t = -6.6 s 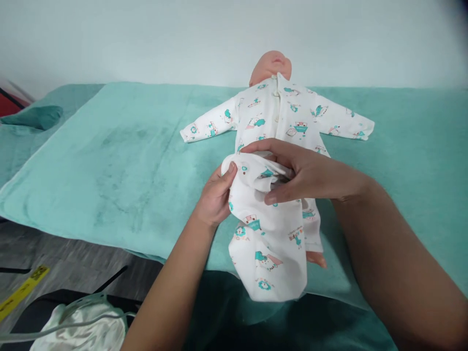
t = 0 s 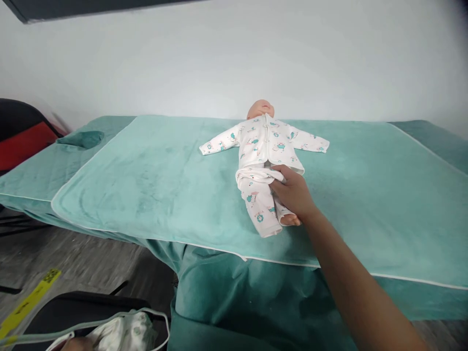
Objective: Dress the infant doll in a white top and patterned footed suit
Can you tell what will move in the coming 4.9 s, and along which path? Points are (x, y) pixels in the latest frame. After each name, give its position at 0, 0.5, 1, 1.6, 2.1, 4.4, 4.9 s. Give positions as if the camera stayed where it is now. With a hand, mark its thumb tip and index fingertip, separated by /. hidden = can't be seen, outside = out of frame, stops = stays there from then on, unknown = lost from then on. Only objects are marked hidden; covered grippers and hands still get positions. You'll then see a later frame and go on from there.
white patterned baby pants: (265, 198) (264, 199) (266, 195) (266, 195) (266, 195) (265, 168) (265, 169)
white patterned baby top: (266, 142) (266, 142) (266, 142) (258, 133) (257, 137) (233, 122) (233, 122)
infant doll: (267, 157) (267, 157) (267, 157) (267, 157) (267, 157) (266, 144) (265, 143)
right hand: (271, 181)/(267, 174) (272, 184)/(266, 174) (274, 168)/(272, 163) (271, 150)/(273, 150) unknown

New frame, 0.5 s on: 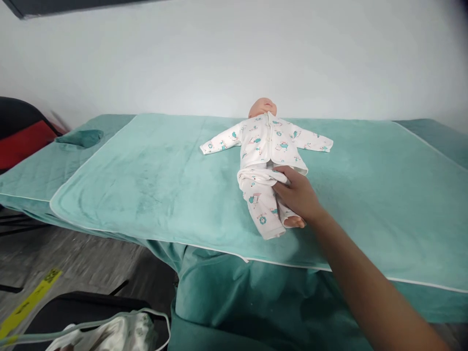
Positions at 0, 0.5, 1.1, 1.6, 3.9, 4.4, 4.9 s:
white patterned baby pants: (267, 200) (269, 196) (269, 196) (269, 196) (268, 169) (268, 169) (265, 172)
white patterned baby top: (269, 141) (269, 141) (261, 132) (260, 136) (236, 121) stops
infant doll: (269, 156) (269, 156) (269, 156) (269, 156) (269, 143) stops
right hand: (275, 184)/(269, 174) (278, 169)/(275, 163) (274, 149)/(276, 149) unknown

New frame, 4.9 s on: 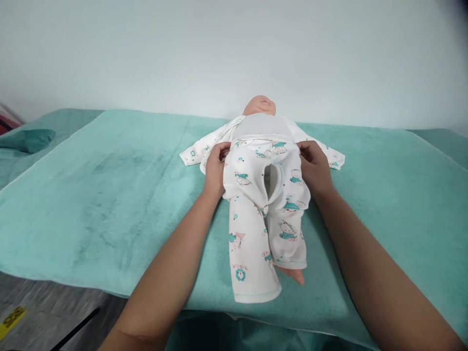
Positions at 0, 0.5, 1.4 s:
white patterned baby pants: (263, 207) (261, 203) (263, 187)
left hand: (233, 158)/(233, 148) (230, 143)/(233, 144) (233, 130)/(232, 129)
right hand: (290, 155)/(294, 152) (289, 141)/(295, 151) (277, 127)/(285, 129)

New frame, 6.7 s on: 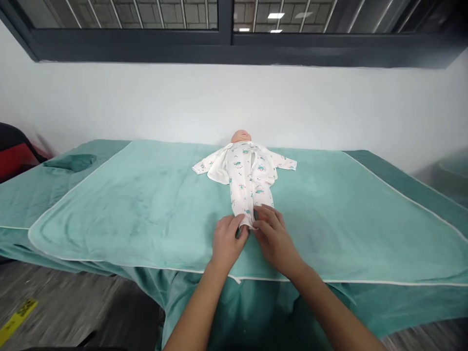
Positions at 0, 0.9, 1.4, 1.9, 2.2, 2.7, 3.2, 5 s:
white patterned baby pants: (249, 181) (254, 175) (255, 179) (255, 188) (253, 185) (252, 186) (253, 186) (246, 195)
left hand: (243, 226)/(244, 218) (264, 221)/(265, 209) (270, 219)/(269, 222) (232, 201)/(233, 203) (230, 193)/(232, 188) (230, 180)/(231, 179) (228, 187)/(231, 190) (207, 181)/(206, 179)
right hand: (259, 229)/(252, 229) (275, 208)/(271, 210) (282, 214)/(282, 216) (295, 220)/(292, 225) (276, 192)/(274, 189) (265, 181)/(264, 183) (276, 188)/(270, 189) (265, 152)/(263, 156)

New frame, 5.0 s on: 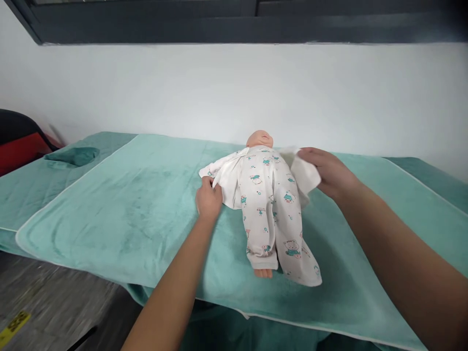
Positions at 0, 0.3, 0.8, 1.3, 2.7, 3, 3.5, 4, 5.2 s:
white patterned baby top: (238, 175) (247, 175) (237, 177) (237, 178) (246, 173) (247, 173) (260, 171) (263, 176) (266, 180)
left hand: (215, 187)/(214, 184) (216, 182)/(215, 180) (212, 178)/(216, 181) (211, 179)/(216, 180) (235, 190)/(238, 184) (237, 191)/(240, 187) (263, 193)/(267, 193) (272, 197)/(273, 201) (261, 140)/(264, 140)
right hand: (294, 158)/(290, 163) (271, 153)/(272, 158) (247, 155)/(248, 157) (247, 158)/(252, 155) (249, 153)/(238, 154) (254, 150)/(242, 151) (268, 149)/(258, 149) (267, 151)/(273, 154) (268, 144)/(266, 144)

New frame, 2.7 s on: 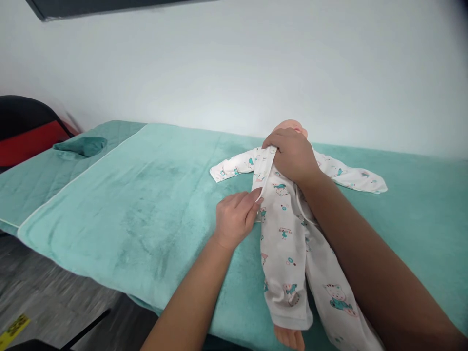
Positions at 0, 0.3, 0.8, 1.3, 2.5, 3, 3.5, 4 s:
white patterned baby top: (271, 175) (271, 176) (294, 175) (298, 181) stops
left hand: (257, 201)/(261, 192) (259, 202)/(263, 196) (300, 212)/(306, 211) (314, 219)/(313, 224) (297, 132)/(300, 133) (295, 134)/(298, 133) (297, 132)/(293, 141) (303, 139)/(296, 140)
right hand: (276, 150)/(261, 150) (284, 146)/(266, 147) (306, 145)/(289, 145) (303, 148)/(311, 152) (304, 138)/(302, 138) (304, 139)/(301, 138) (301, 140)/(297, 140) (302, 143)/(296, 142)

